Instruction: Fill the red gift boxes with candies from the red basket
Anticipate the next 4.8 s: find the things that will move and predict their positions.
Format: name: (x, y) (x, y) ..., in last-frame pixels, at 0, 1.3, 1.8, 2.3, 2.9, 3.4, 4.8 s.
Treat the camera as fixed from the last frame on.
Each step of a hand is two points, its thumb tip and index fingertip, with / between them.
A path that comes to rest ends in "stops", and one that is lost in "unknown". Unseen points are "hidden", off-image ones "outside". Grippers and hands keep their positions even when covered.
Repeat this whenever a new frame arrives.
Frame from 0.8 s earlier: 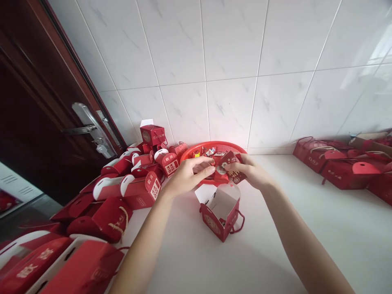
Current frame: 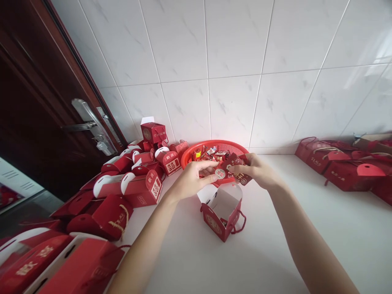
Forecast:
red candy packet with round white label: (220, 173) (221, 166) (220, 181) (220, 217) (220, 217) (220, 217) hidden
red and white candy packet: hidden hidden (254, 154) (242, 160) (239, 175) (227, 216) hidden
dark red snack packet with gold lettering: (239, 170) (243, 165) (246, 164) (235, 169) (211, 162) (212, 166) (239, 175)
red snack packet with pale label: hidden hidden hidden hidden (210, 154) (209, 155) (224, 208)
left hand: (222, 175)/(221, 164) (220, 170)/(221, 171) (215, 181)/(218, 180) (226, 167)/(227, 164) (203, 154)/(201, 160) (203, 155)/(200, 163) (220, 204)/(215, 211)
right hand: (228, 168)/(232, 171) (231, 163)/(232, 163) (234, 161)/(236, 161) (223, 162)/(223, 165) (224, 159)/(234, 170) (219, 162)/(225, 173) (234, 170)/(231, 171)

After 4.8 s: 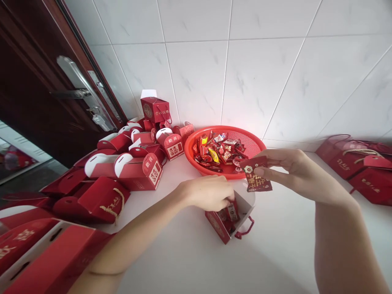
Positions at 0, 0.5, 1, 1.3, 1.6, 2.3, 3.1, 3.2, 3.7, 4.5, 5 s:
dark red gift box with cord handle: (229, 216) (233, 215) (240, 226) (237, 229) (237, 226) (233, 225) (234, 226) (233, 225) (240, 230) (234, 228) (238, 222)
dark red snack packet with gold lettering: (257, 176) (247, 180) (244, 216) (245, 209) (241, 213) (232, 219) (231, 220) (232, 219) (234, 223) hidden hidden
red snack packet with pale label: (232, 212) (230, 222) (230, 222) (230, 222) (230, 222) hidden hidden hidden hidden hidden hidden
left hand: (225, 203)/(219, 212) (219, 219)/(219, 210) (223, 246)/(228, 213) (223, 252)/(230, 212) (224, 246)/(233, 204) (225, 245)/(226, 208) (227, 246)/(229, 212) (226, 245)/(228, 212) (228, 238)/(229, 215) (228, 219)/(231, 205) (241, 228)/(239, 200)
right hand: (254, 170)/(246, 169) (244, 177)/(237, 173) (242, 208)/(234, 209) (246, 203)/(242, 206) (243, 200)/(233, 195) (237, 213)/(239, 224) (234, 229)/(235, 234) (235, 227)/(231, 231) (260, 211)/(263, 200) (245, 214)/(241, 206) (260, 205)/(252, 197)

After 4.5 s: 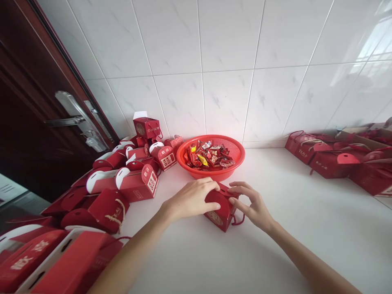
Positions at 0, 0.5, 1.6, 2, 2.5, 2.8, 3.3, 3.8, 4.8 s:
dark red gift box with cord handle: (222, 208) (225, 204) (223, 207) (223, 205) (222, 206) (221, 206) (226, 205) (228, 202) (232, 199)
left hand: (217, 204)/(219, 194) (228, 209)/(226, 191) (224, 194)/(214, 192) (219, 184)/(210, 189) (217, 178)/(217, 177) (219, 182)/(222, 179) (228, 197)/(234, 173) (225, 195)/(224, 178) (230, 194)/(228, 187)
right hand: (230, 197)/(227, 194) (240, 190)/(235, 186) (224, 191)/(223, 188) (226, 195)/(221, 192) (228, 193)/(219, 192) (221, 185)/(218, 184) (220, 181)/(220, 175) (228, 179)/(224, 172) (228, 180)/(225, 174)

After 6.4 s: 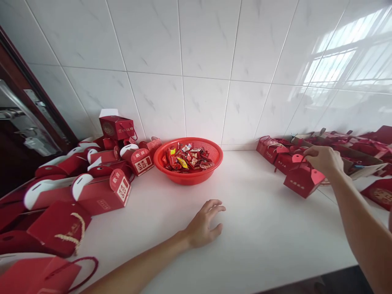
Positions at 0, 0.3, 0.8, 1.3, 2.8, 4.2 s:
dark red gift box with cord handle: (303, 179) (308, 172) (293, 168) stops
light red gift box with rounded flaps: (103, 194) (103, 194) (103, 194) (103, 194) (207, 207) (193, 211)
left hand: (220, 227)/(227, 212) (219, 226)/(226, 213) (222, 231)/(227, 215) (215, 221)/(219, 214) (195, 216)/(205, 216) (192, 190)/(185, 205)

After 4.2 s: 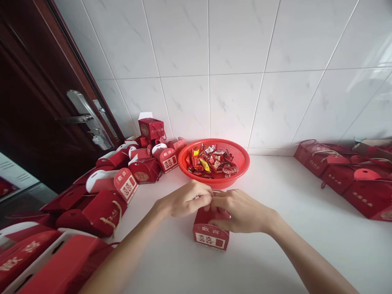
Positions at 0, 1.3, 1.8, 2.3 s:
light red gift box with rounded flaps: (212, 225) (225, 227) (220, 220) (217, 223)
left hand: (212, 199)/(205, 215) (201, 221)/(214, 222) (225, 253)/(222, 211) (220, 258)/(218, 215)
right hand: (212, 224)/(212, 220) (235, 238)/(235, 215) (225, 230)/(229, 211) (221, 233)/(220, 209)

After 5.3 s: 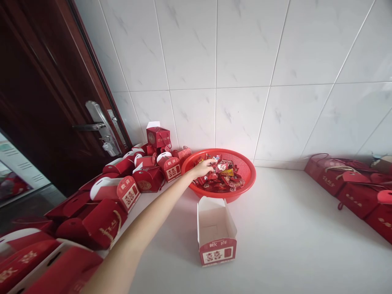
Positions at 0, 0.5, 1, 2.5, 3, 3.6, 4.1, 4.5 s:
left hand: (213, 171)/(217, 161) (212, 172)/(216, 160) (213, 165)/(218, 159) (206, 185)/(214, 184) (222, 178)/(215, 181) (224, 162)/(224, 165) (224, 167)/(227, 166) (224, 166)/(227, 167)

